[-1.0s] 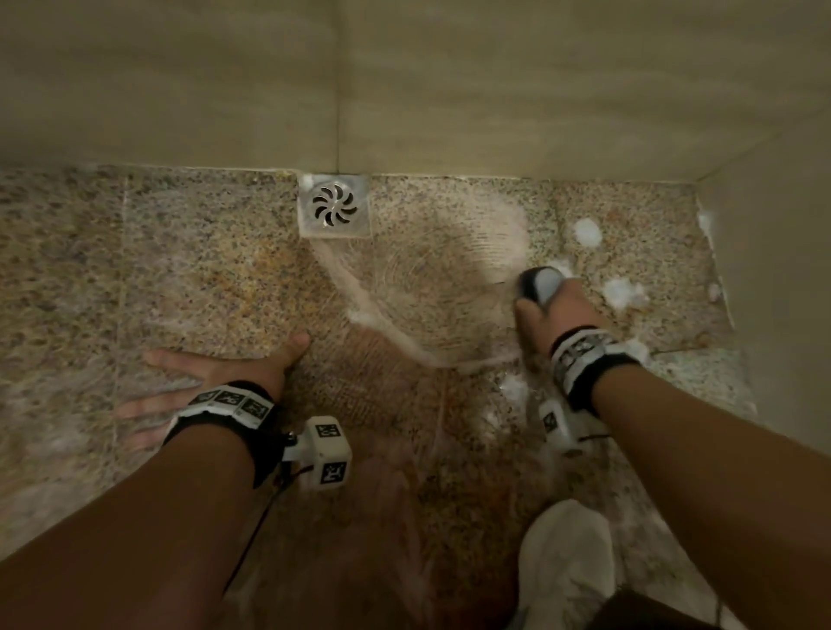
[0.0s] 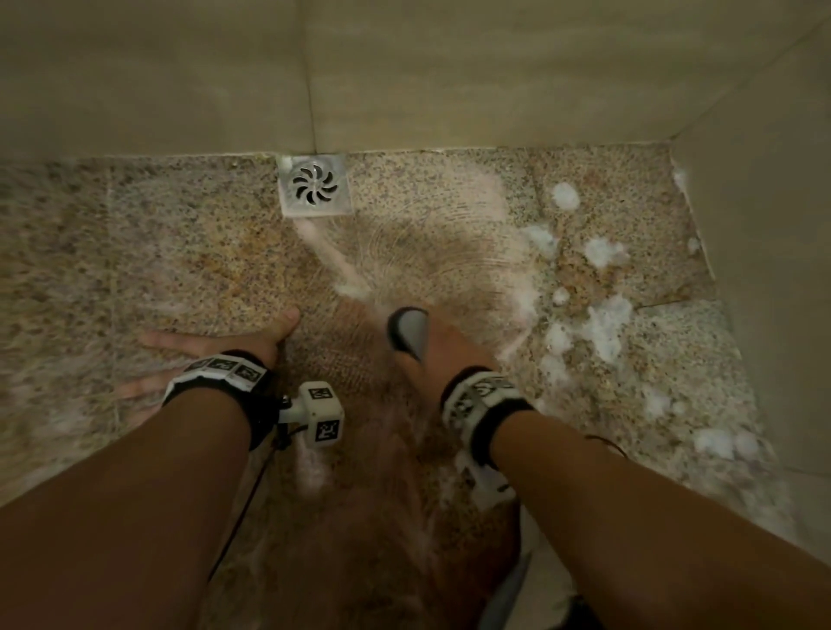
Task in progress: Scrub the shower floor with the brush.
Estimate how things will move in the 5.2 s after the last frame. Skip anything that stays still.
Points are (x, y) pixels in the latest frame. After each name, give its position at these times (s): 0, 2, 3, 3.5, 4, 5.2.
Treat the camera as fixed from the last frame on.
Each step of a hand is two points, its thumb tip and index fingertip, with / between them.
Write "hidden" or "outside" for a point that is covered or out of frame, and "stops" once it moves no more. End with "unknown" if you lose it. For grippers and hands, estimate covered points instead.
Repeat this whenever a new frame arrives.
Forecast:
black and gray scrub brush: (410, 334) (455, 350) (497, 336) (500, 304) (491, 312) (521, 406)
left hand: (289, 314)/(223, 332) (227, 269)/(198, 285) (252, 241)/(198, 262) (274, 200)/(182, 240) (328, 290)/(294, 294) (359, 295)/(311, 320)
right hand: (399, 353)/(431, 317) (430, 338)/(446, 346) (482, 339)/(521, 337) (494, 314)/(509, 302) (475, 317)/(520, 310) (497, 409)/(536, 414)

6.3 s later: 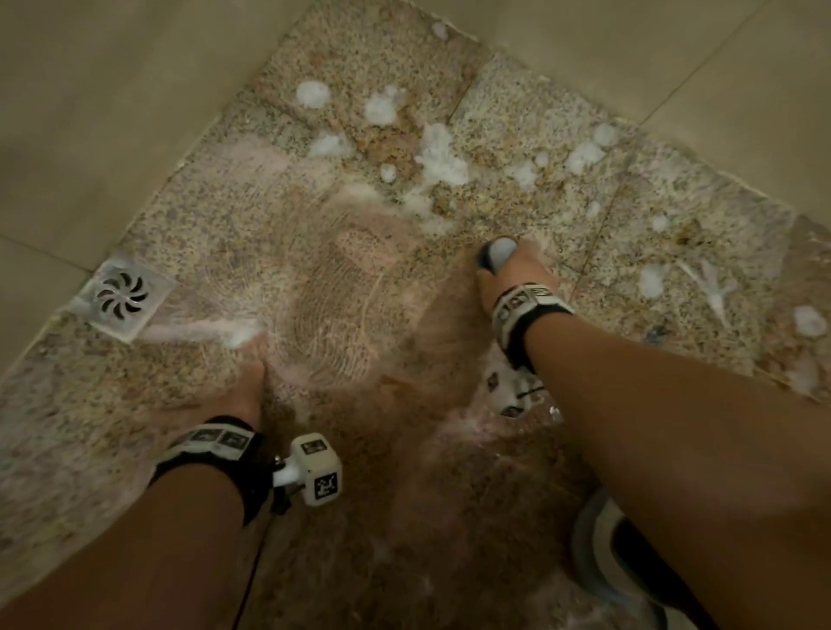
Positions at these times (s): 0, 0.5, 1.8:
black and gray scrub brush: (499, 257) (560, 301) (549, 325)
left hand: (268, 337)/(232, 400) (355, 363)/(326, 410) (361, 371)/(331, 404)
right hand: (483, 272)/(525, 244) (538, 311)/(577, 297) (529, 338)/(565, 325)

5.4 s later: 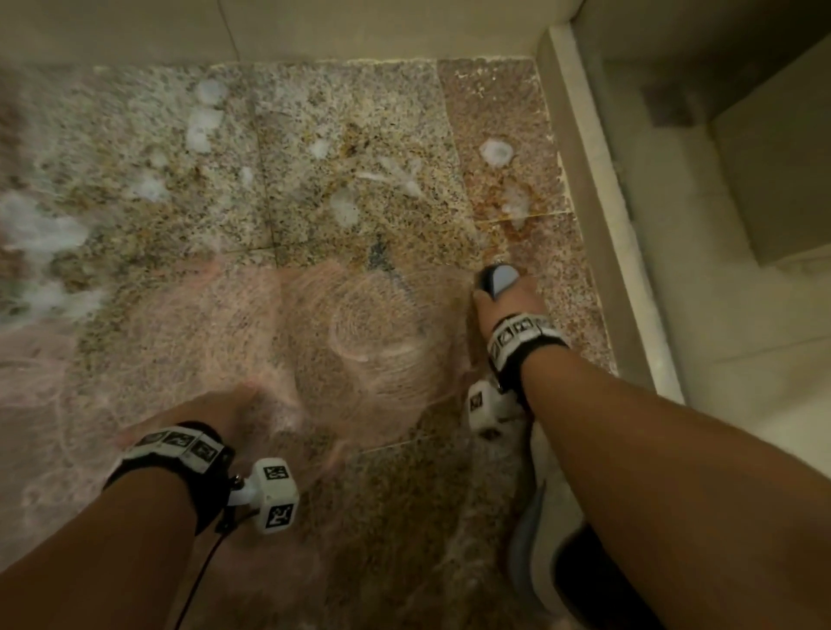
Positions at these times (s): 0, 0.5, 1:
black and gray scrub brush: (499, 283) (446, 366) (389, 366)
right hand: (478, 289)/(524, 276) (430, 378)/(467, 353) (387, 382)/(414, 345)

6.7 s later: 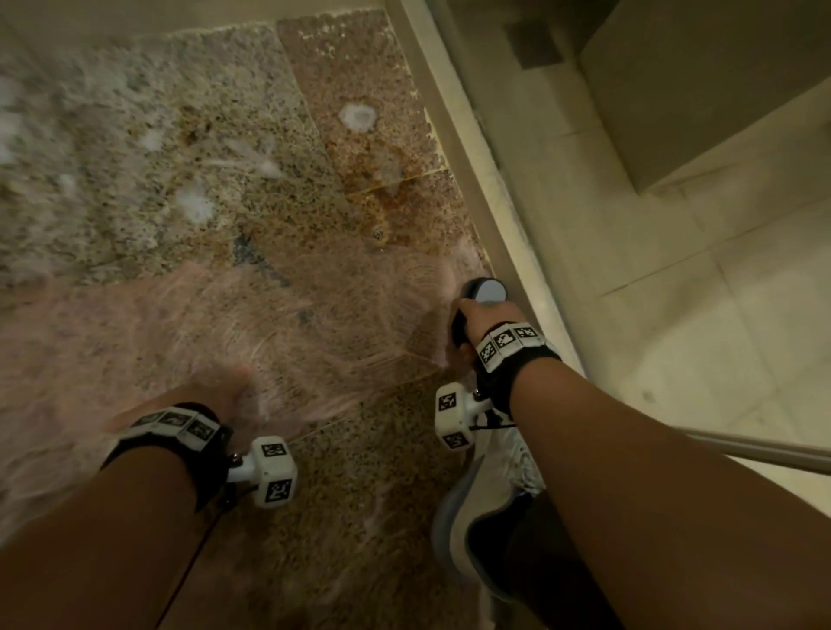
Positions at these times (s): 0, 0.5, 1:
black and gray scrub brush: (480, 300) (479, 285) (477, 270)

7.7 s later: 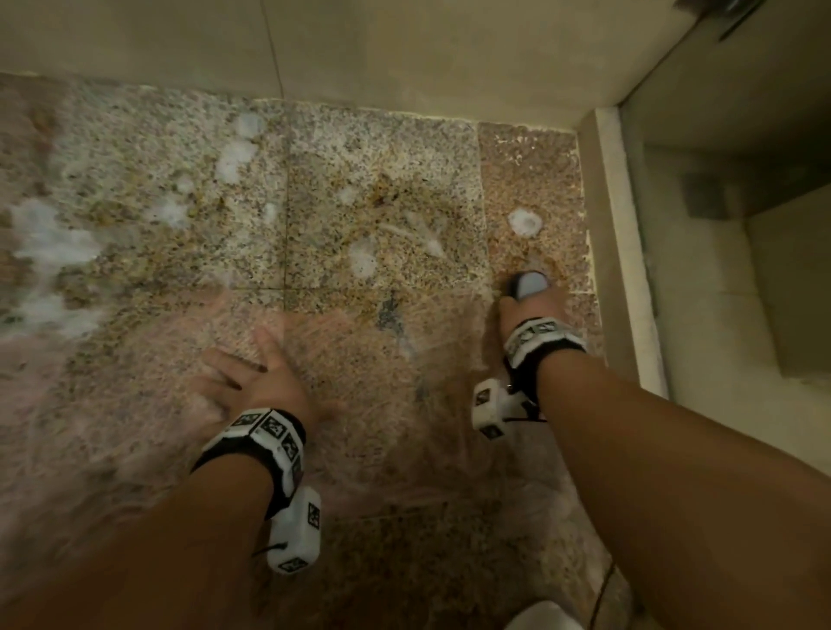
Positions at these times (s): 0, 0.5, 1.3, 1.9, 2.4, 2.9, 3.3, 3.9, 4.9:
black and gray scrub brush: (530, 288) (558, 307) (564, 333) (574, 260) (550, 271) (569, 296) (593, 294) (473, 291) (391, 306)
left hand: (346, 407)/(259, 327) (350, 401)/(253, 319) (355, 397)/(248, 314) (353, 383)/(257, 312) (358, 377)/(258, 309) (356, 379)/(254, 310) (357, 376)/(252, 310) (358, 373)/(249, 311) (353, 373)/(244, 311)
right hand: (499, 296)/(532, 289) (533, 315)/(567, 307) (551, 346)/(593, 326) (563, 268)/(610, 253) (537, 280)/(585, 265) (552, 307)/(598, 290) (583, 310)/(615, 301) (464, 301)/(496, 276) (383, 321)/(412, 287)

